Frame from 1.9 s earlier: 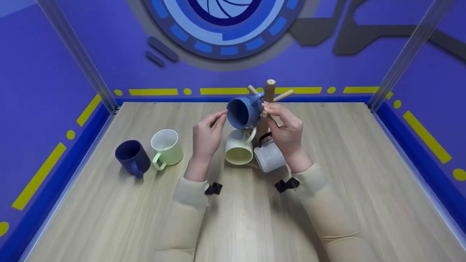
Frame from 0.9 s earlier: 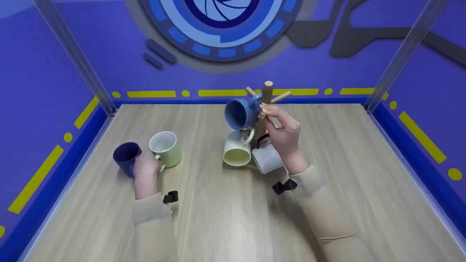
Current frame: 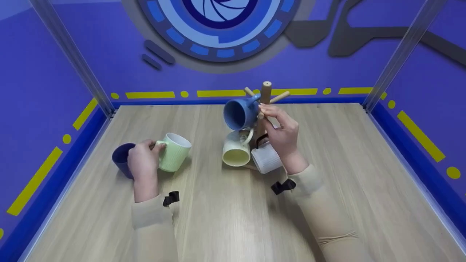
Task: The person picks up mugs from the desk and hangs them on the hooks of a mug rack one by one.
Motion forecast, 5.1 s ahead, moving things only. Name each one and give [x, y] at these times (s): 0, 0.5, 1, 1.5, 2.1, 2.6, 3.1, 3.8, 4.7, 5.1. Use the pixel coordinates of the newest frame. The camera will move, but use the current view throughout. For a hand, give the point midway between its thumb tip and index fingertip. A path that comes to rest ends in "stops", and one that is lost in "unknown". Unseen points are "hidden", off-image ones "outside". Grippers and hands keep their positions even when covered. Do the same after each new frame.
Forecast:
light green ribbed mug: [174, 152] [189, 150] [216, 158] [229, 168] [244, 160] [261, 139] [260, 136] [259, 135] [268, 135] [268, 135]
wooden mug rack: [261, 124] [261, 124] [261, 124] [261, 124] [261, 124] [261, 124] [261, 124] [261, 124] [265, 102] [266, 102]
left hand: [164, 146] [179, 143] [207, 149] [224, 158] [233, 147] [245, 146] [244, 144] [254, 128] [269, 117] [267, 116]
right hand: [262, 117] [263, 117] [263, 117] [235, 166] [253, 162] [276, 138] [273, 131] [273, 129] [284, 95] [283, 98]

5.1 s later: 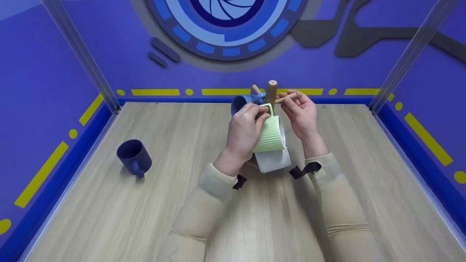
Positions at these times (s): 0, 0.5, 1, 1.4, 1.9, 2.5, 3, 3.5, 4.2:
light green ribbed mug: [272, 134] [263, 132] [254, 128] [250, 121] [247, 117] stops
dark navy mug: [134, 157] [134, 157] [134, 157] [134, 157] [134, 157] [134, 157] [134, 157] [135, 156] [149, 156]
wooden mug rack: [270, 101] [272, 109] [270, 120] stops
left hand: [271, 115] [263, 111] [256, 102] [256, 95] [258, 93] [239, 103] [183, 130] [141, 166] [142, 168]
right hand: [288, 98] [291, 105] [285, 115] [276, 119] [272, 118] stops

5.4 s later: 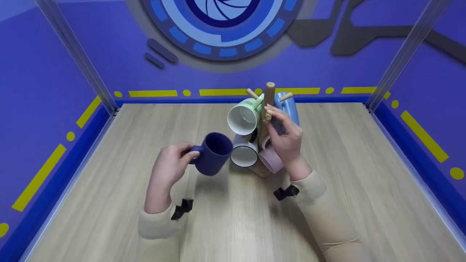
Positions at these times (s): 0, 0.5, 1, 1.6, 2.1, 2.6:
dark navy mug: [213, 154] [231, 171] [240, 168] [264, 139] [267, 137] [267, 136]
left hand: [202, 154] [221, 168] [232, 157] [248, 149] [253, 146] [253, 144]
right hand: [269, 119] [239, 166] [245, 168] [277, 137] [282, 133] [282, 132]

